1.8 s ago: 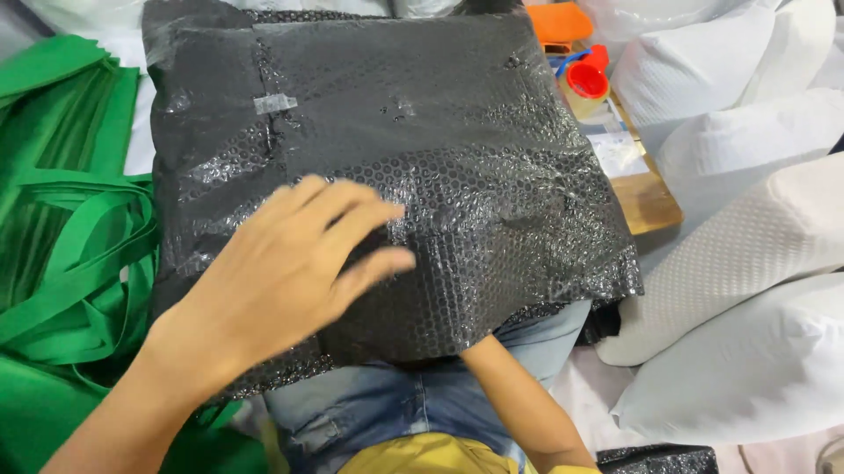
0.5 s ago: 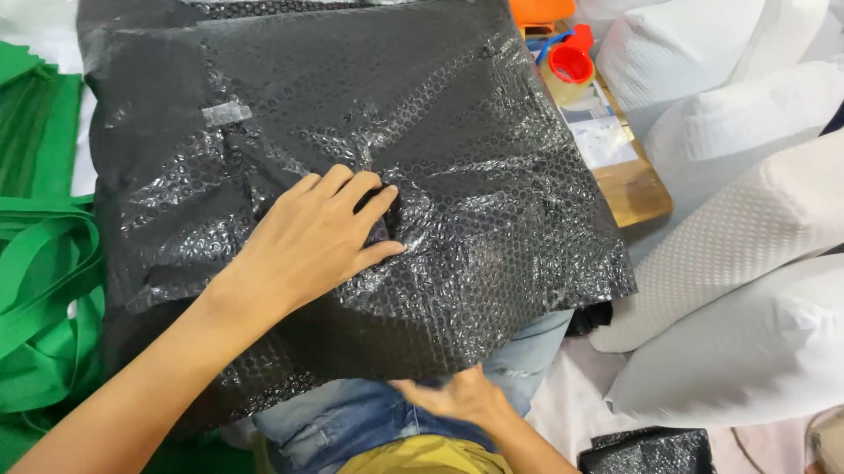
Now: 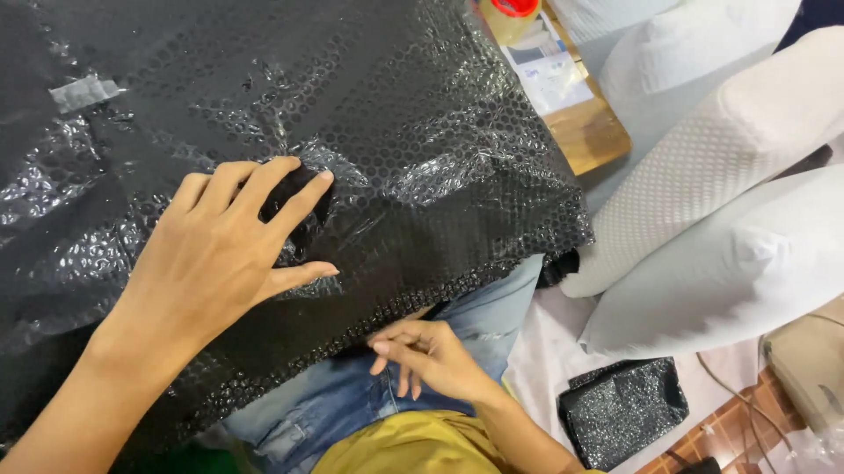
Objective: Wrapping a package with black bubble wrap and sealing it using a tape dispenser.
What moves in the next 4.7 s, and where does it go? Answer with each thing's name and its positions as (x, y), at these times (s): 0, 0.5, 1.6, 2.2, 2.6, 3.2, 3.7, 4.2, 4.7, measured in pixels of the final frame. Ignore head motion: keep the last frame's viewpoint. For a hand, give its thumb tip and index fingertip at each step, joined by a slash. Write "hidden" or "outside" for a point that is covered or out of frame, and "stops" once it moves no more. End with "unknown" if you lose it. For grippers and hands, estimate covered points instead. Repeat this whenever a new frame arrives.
package in black bubble wrap: (257, 151) (264, 158) (255, 177) (237, 197) (217, 216) (221, 210) (225, 192) stops
left hand: (330, 267)/(318, 176) (328, 253)/(324, 172) outside (71, 458)/(12, 472) (77, 443)/(44, 445) (137, 420)/(62, 424) (70, 447)/(21, 444) (170, 420)/(81, 404) (114, 367)/(68, 383)
right hand: (378, 345)/(367, 346) (377, 254)/(372, 238) (301, 283)/(279, 238) (244, 330)/(208, 288) (230, 335)/(199, 278) (229, 382)/(200, 288) (237, 347)/(216, 287) (223, 387)/(209, 290) (226, 389)/(223, 296)

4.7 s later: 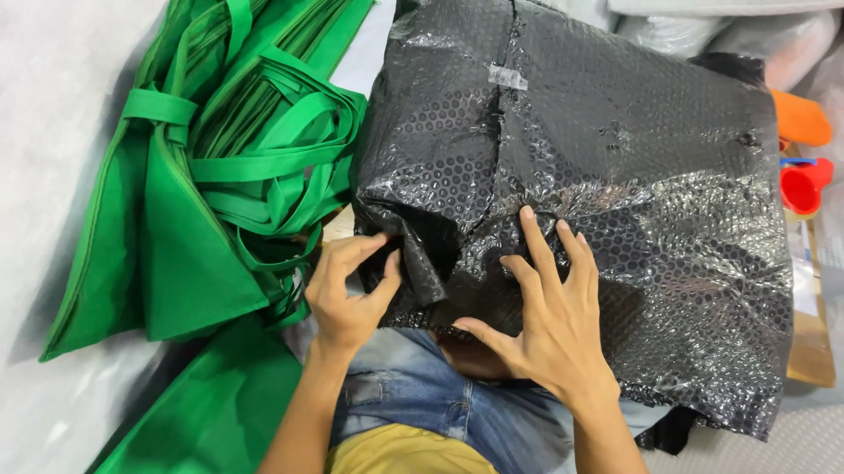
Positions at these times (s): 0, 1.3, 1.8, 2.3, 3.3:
package in black bubble wrap: (580, 198) (577, 183) (576, 183) (579, 181) (586, 176)
left hand: (393, 252)/(377, 242) (385, 233)/(383, 233) (377, 272)/(364, 276) (374, 236)/(351, 235) (386, 253)/(360, 236)
right hand: (455, 323)/(506, 260) (460, 309)/(472, 285) (443, 295)/(464, 272) (429, 276)/(452, 251) (475, 271)/(458, 249)

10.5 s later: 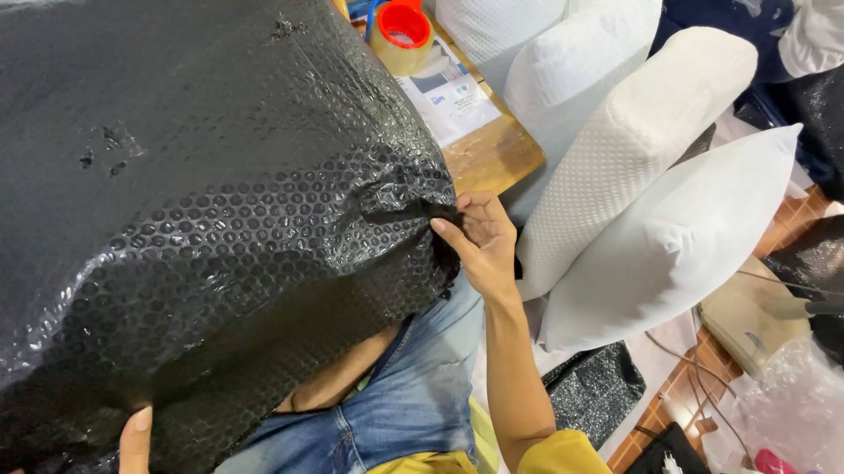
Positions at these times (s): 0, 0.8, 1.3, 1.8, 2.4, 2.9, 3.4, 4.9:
package in black bubble wrap: (105, 211) (117, 206) (127, 201) (133, 200) (125, 217) (103, 205) (80, 197) (95, 190)
right hand: (437, 221)/(460, 205) (419, 218)/(430, 210) (429, 247)/(428, 234) (459, 287)/(426, 236) (463, 288)/(425, 238) (456, 206)/(460, 224) (457, 210)/(440, 209) (464, 228)/(444, 224)

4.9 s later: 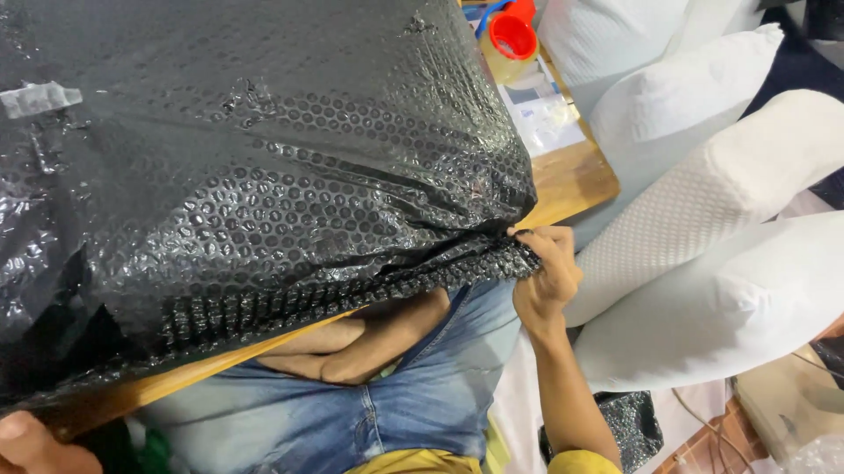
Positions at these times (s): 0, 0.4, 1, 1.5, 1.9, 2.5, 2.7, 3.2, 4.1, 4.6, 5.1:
package in black bubble wrap: (211, 138) (201, 140) (211, 139) (203, 142) (205, 136) (205, 133) (205, 134) (188, 151) (161, 158) (180, 162) (175, 168)
right hand: (535, 245)/(517, 236) (535, 249)/(518, 253) (526, 253)/(502, 233) (524, 242)/(508, 227) (527, 241)/(515, 226) (525, 241)/(512, 224) (514, 235)/(503, 224) (469, 271)/(470, 247) (268, 331)/(265, 308) (279, 309)/(286, 276) (275, 299)/(289, 274)

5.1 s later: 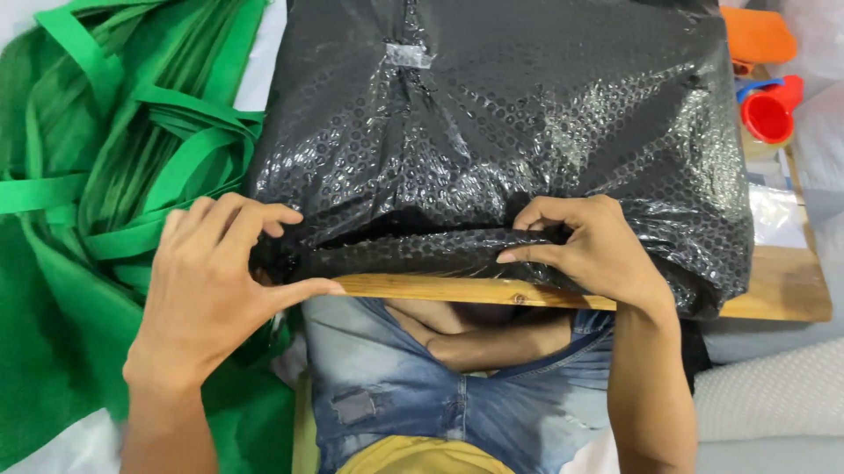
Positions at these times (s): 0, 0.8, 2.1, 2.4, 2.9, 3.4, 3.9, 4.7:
package in black bubble wrap: (501, 132) (503, 132) (497, 123) (499, 126) (506, 123) (519, 122) (520, 121) (527, 115)
left hand: (345, 291)/(296, 226) (313, 281)/(306, 260) (303, 249)/(295, 244) (383, 277)/(344, 203) (446, 248)/(396, 215) (429, 204)/(391, 201) (529, 264)/(503, 224) (515, 217)/(489, 206)
right hand: (500, 260)/(521, 245) (499, 262)/(514, 245) (509, 268)/(527, 237) (505, 255)/(528, 234) (503, 255)/(528, 233) (507, 256)/(530, 229) (512, 251)/(536, 225) (680, 311)/(729, 263)

